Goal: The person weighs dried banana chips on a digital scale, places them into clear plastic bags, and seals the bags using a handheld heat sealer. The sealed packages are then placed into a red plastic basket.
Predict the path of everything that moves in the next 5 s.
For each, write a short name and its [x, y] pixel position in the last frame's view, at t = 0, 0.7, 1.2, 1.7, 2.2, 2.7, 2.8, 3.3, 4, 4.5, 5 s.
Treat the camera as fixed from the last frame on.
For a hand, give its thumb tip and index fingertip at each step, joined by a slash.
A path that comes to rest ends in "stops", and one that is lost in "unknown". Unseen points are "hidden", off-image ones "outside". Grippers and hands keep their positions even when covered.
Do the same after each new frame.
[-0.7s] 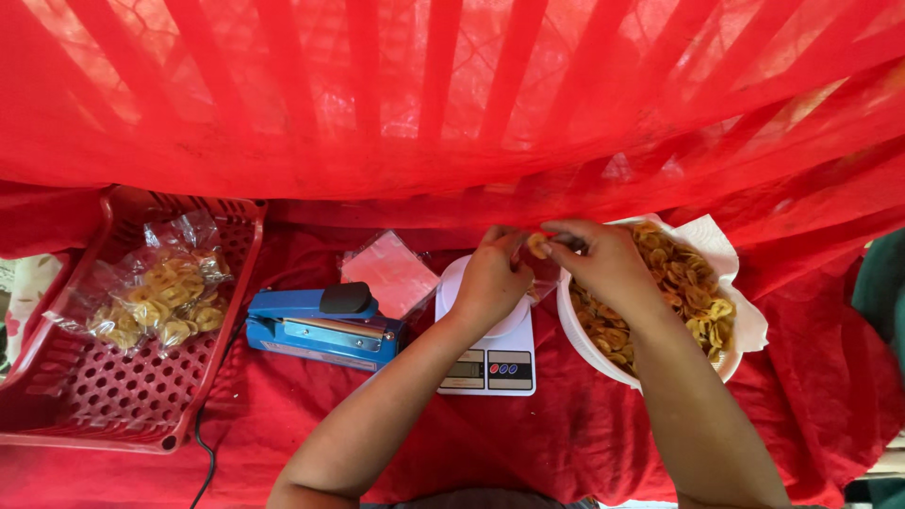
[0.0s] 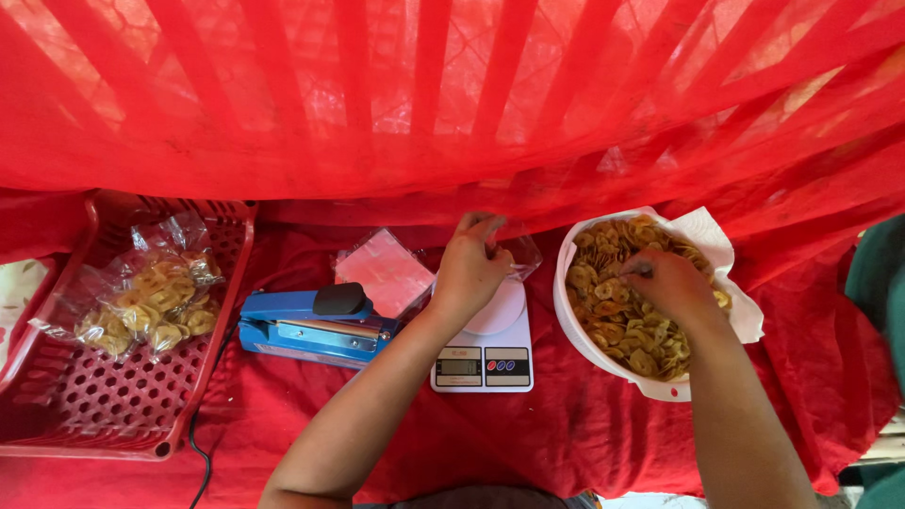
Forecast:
clear plastic bag of banana chips: [515, 259] [523, 267] [510, 257] [505, 262] [484, 297] [486, 298] [486, 298] [490, 300] [527, 291] [513, 272] [500, 298]
left hand: [500, 255]/[502, 219] [507, 263]/[512, 228] [492, 246]/[496, 210] [490, 251]/[492, 234] [462, 334]/[473, 331] [460, 330]/[473, 328] [459, 340]/[475, 335] [471, 345]/[492, 328] [512, 283]/[531, 266] [502, 269]/[513, 259] [483, 312]/[497, 306]
right hand: [621, 281]/[625, 275] [578, 251]/[577, 236] [536, 276]/[528, 263] [535, 262]/[529, 255] [527, 329]/[511, 319] [527, 338]/[517, 331] [527, 341]/[515, 333] [606, 274]/[604, 264] [559, 274]/[553, 259] [617, 267]/[617, 254] [617, 280]/[615, 265]

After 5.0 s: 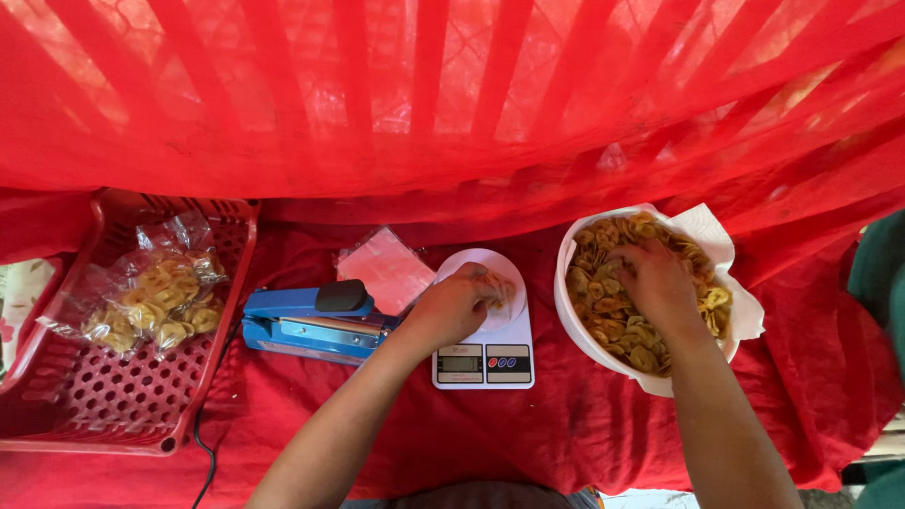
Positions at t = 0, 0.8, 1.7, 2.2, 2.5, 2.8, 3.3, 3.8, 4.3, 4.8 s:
left hand: [482, 307]/[495, 301] [471, 295]/[482, 289] [496, 279]/[508, 272] [595, 257]/[589, 240] [599, 251]/[618, 239] [595, 251]/[620, 253] [567, 260]/[577, 246] [490, 312]/[506, 318] [467, 331]/[486, 329] [467, 319]/[482, 313]
right hand: [616, 272]/[614, 256] [564, 314]/[568, 306] [617, 271]/[625, 256] [623, 270]/[628, 259] [629, 278]/[629, 260] [633, 276]/[623, 244] [636, 269]/[636, 252] [595, 310]/[591, 290] [617, 294]/[612, 282] [587, 285]/[592, 277]

